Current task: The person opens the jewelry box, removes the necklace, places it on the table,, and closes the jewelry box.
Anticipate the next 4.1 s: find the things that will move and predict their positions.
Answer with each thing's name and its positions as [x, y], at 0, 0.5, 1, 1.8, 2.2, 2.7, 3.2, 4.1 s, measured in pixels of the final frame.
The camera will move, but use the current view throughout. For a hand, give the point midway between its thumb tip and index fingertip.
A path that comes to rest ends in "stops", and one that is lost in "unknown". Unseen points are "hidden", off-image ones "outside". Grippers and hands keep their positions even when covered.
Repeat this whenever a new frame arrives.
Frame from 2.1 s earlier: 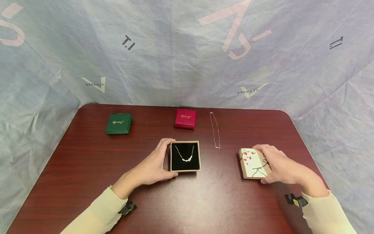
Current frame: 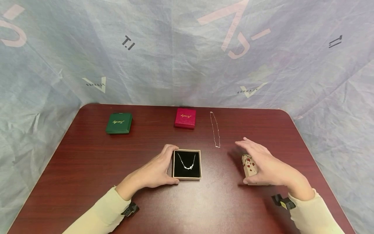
right hand: [241, 163] [223, 158] [212, 159] [198, 157] stops

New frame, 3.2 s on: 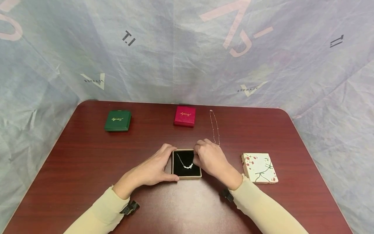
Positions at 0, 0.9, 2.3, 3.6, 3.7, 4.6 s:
black velvet insert pad: [186, 163] [187, 164] [188, 155] [187, 151] stops
silver pendant necklace: [187, 164] [187, 167] [189, 156] [188, 153] stops
left hand: [178, 164] [178, 164] [178, 166] [176, 152] stops
right hand: [199, 157] [198, 157] [201, 143] [199, 138] [199, 137] [188, 156]

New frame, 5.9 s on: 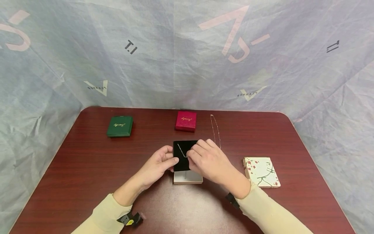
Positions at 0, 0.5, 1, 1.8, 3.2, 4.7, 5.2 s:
silver pendant necklace: [186, 155] [186, 150] [186, 143] [186, 132] [192, 133] [204, 138] [206, 139]
right hand: [192, 156] [190, 150] [188, 142] [188, 132] [194, 133] [206, 134] [209, 135]

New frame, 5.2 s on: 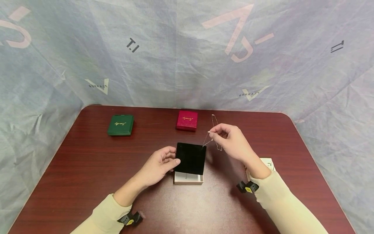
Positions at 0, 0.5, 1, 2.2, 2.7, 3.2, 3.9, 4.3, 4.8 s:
silver pendant necklace: [207, 138] [207, 139] [205, 139] [209, 142] [214, 142] [229, 136] [246, 127] [237, 117] [235, 103]
right hand: [211, 135] [208, 136] [206, 135] [213, 134] [224, 131] [242, 122] [260, 105] [251, 93] [246, 82]

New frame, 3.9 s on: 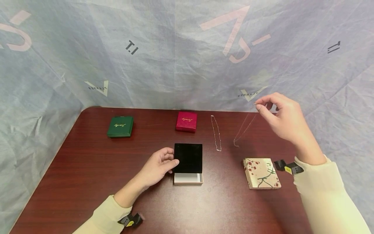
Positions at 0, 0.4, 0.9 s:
silver pendant necklace: [245, 127] [235, 117] [234, 103]
right hand: [258, 105] [249, 93] [244, 83]

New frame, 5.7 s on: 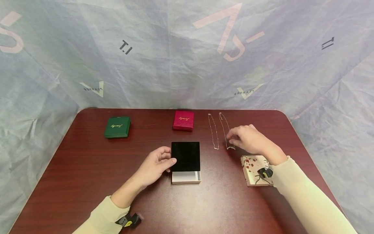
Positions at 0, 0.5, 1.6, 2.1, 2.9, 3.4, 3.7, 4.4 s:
black velvet insert pad: [185, 157] [186, 156] [186, 155] [188, 156] [194, 159] [196, 164] [196, 165] [192, 166]
left hand: [174, 156] [175, 156] [176, 155] [177, 155] [174, 159] [175, 166] stops
right hand: [229, 141] [221, 142] [197, 156] [196, 157] [201, 160] [202, 164] [202, 165] [198, 167]

